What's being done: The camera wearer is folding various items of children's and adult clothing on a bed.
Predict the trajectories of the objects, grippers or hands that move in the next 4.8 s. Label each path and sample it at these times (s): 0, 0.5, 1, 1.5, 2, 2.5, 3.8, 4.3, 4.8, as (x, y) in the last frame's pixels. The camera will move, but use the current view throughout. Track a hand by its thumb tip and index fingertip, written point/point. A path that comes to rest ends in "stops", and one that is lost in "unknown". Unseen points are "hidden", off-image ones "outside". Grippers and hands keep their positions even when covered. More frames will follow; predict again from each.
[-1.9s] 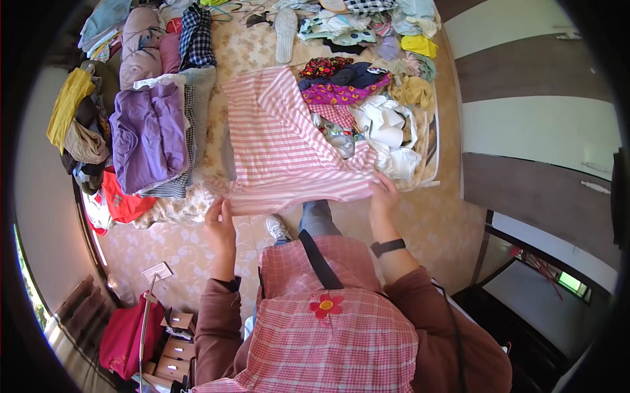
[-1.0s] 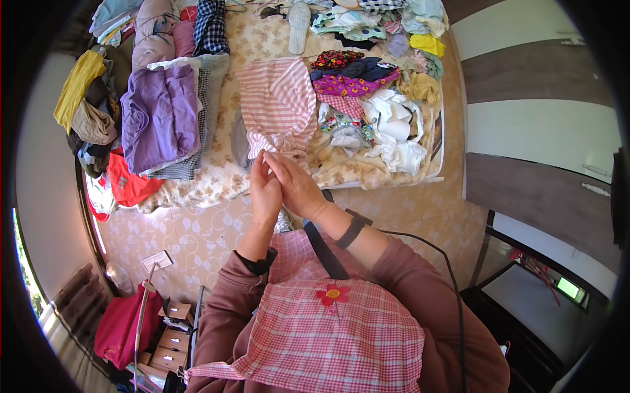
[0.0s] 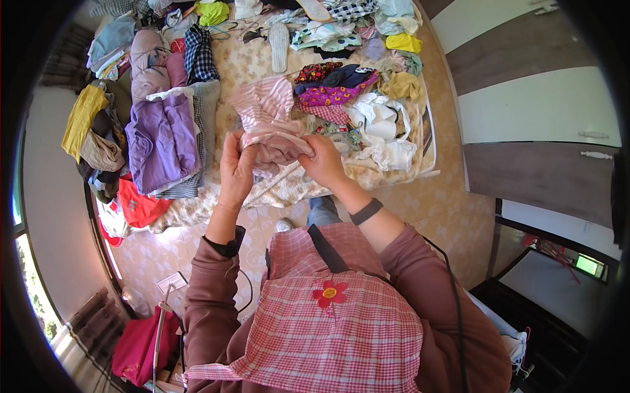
pink and white striped shirt: (270, 123) (263, 141) (259, 157) (259, 151) (273, 177) (289, 166) (234, 98) (220, 48) (285, 170)
left hand: (255, 144)/(254, 140) (222, 151)/(227, 141) (220, 156)/(228, 143) (240, 182)/(221, 154) (270, 206)/(253, 167) (281, 200)/(272, 173) (152, 154)/(150, 141) (129, 130)/(133, 106) (244, 237)/(251, 229)
right hand: (305, 154)/(302, 138) (297, 153)/(293, 138) (290, 159)/(279, 149) (301, 124)/(270, 114) (298, 132)/(259, 127) (320, 129)/(291, 117) (319, 13)/(302, 5) outside (345, 211)/(337, 212)

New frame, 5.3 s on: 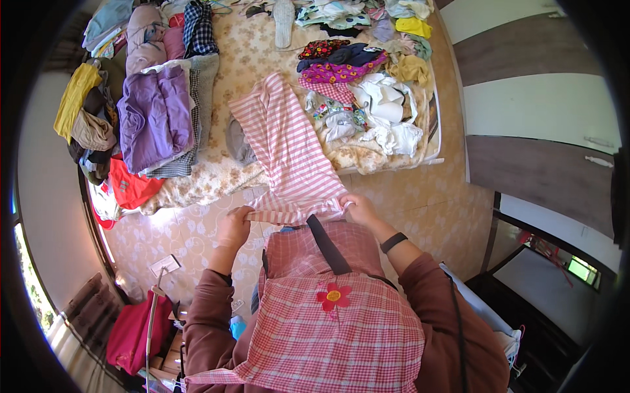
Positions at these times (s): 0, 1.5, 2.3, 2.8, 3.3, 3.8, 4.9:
pink and white striped shirt: (289, 155) (232, 9) (297, 144) (274, 91) (285, 99) (290, 115) (263, 97)
left hand: (246, 217)/(251, 211) (127, 89)/(124, 74) (259, 212)/(264, 207) (240, 105)/(241, 99) (265, 84)/(266, 82) (280, 101)/(284, 96) (221, 127)/(220, 127)
right hand: (348, 203)/(341, 204) outside (358, 196)/(352, 198) (318, 72)/(313, 72) (340, 114)/(336, 107) (334, 175)/(336, 170) (292, 67)/(298, 62)

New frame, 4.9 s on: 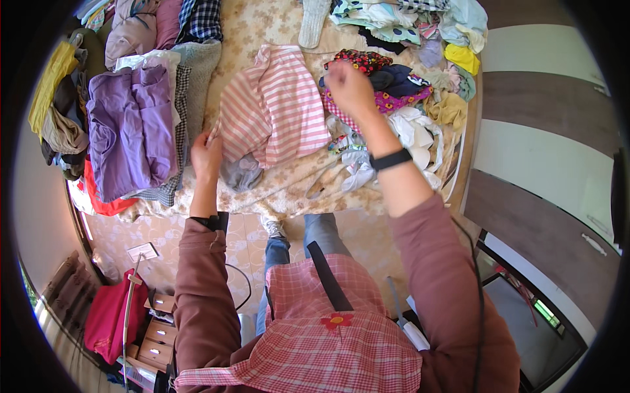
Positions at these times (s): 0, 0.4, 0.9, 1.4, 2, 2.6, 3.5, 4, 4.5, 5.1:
pink and white striped shirt: (276, 106) (277, 107) (281, 103) (286, 91) outside (103, 142) (129, 131) (137, 120) (129, 115) (137, 123)
left hand: (218, 137)/(217, 135) (266, 156)/(257, 152) (263, 140)/(264, 142) (234, 109)/(232, 124) outside/(109, 24) (98, 186)/(101, 188) (155, 150)/(128, 136) (163, 140)/(138, 127) (182, 146)/(157, 118) (197, 185)/(172, 157)
right hand: (321, 82)/(330, 74) (315, 146)/(325, 139) (326, 121)/(324, 120) (331, 82)/(333, 88) outside (163, 171)/(168, 163) (139, 99)/(133, 81) (151, 87)/(148, 71) (174, 70)/(177, 44) (383, 38)/(385, 17)

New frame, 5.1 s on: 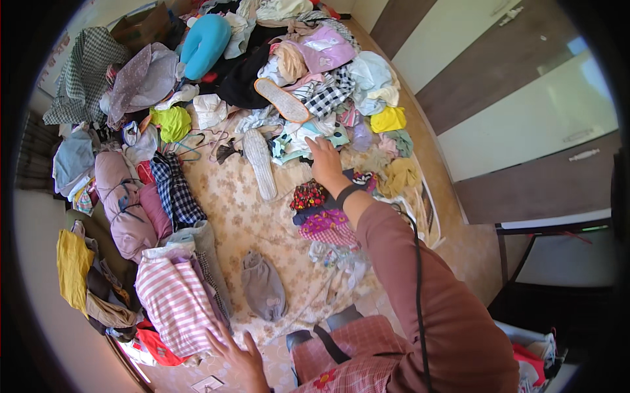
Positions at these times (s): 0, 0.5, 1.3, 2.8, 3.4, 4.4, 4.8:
mint polka-dot Minnie Mouse shirt: (300, 145) (296, 146) (326, 222) (279, 392) (247, 316) (320, 332) (277, 299)
white T-shirt with flower print: (307, 132) (308, 130) (351, 200) (348, 223) stops
left hand: (245, 332)/(220, 322) (304, 345)/(284, 333) (293, 347)/(284, 334) unknown
right hand: (317, 158)/(309, 140) (323, 137)/(317, 129) (371, 225)/(374, 210) (364, 356)/(327, 328) (488, 148)/(470, 103) (378, 286)/(350, 298) (371, 259)/(365, 259)

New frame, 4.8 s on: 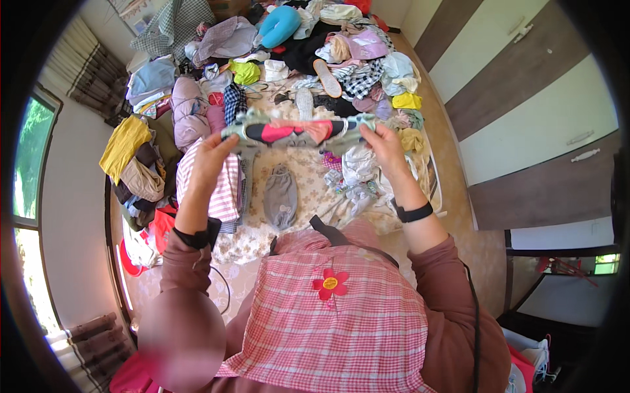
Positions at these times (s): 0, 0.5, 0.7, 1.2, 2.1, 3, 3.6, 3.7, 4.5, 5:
mint polka-dot Minnie Mouse shirt: (298, 133) (253, 124) (240, 170) (198, 193) (215, 178) stops
white T-shirt with flower print: (358, 164) (358, 164) (358, 164) (358, 164) (358, 164) (358, 159) (385, 118) (385, 108) (331, 98) (292, 75)
left hand: (236, 137)/(241, 133) (171, 111)/(173, 110) (174, 175)/(175, 172) (149, 188)/(147, 188) (218, 185)/(205, 171) (291, 213)/(289, 199) (325, 171)/(320, 155) (348, 144)/(335, 115) (233, 100)/(234, 92) (160, 80)/(171, 69)
right hand: (362, 127)/(359, 134) (343, 63)/(341, 69) (313, 114)/(316, 117) (243, 161)/(247, 160) (341, 196)/(348, 190) (364, 164)/(360, 158) (396, 87)/(387, 90) (391, 72)/(381, 66) (426, 41)/(421, 37) (435, 15)/(418, 13)

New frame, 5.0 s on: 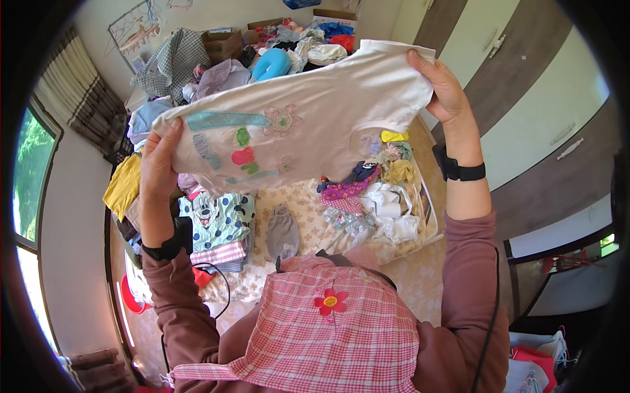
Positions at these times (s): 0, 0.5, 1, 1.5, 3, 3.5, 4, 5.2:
white T-shirt with flower print: (295, 123) (233, 171) (226, 202) (182, 205) (207, 215) (202, 213) (199, 222) (207, 213)
left hand: (175, 123)/(183, 114) (126, 187)/(135, 181) (202, 269)/(207, 265) (161, 263)/(161, 261) (192, 261)/(190, 260) (195, 274)/(198, 273) (224, 253)/(199, 254) (225, 253)/(202, 249)
right hand: (412, 56)/(397, 55) (332, 71)/(318, 72) (264, 113)/(260, 115) (170, 146)/(168, 143) (226, 169)/(226, 169) (212, 145)/(213, 143) (201, 208)/(191, 194) (355, 192)/(356, 183)

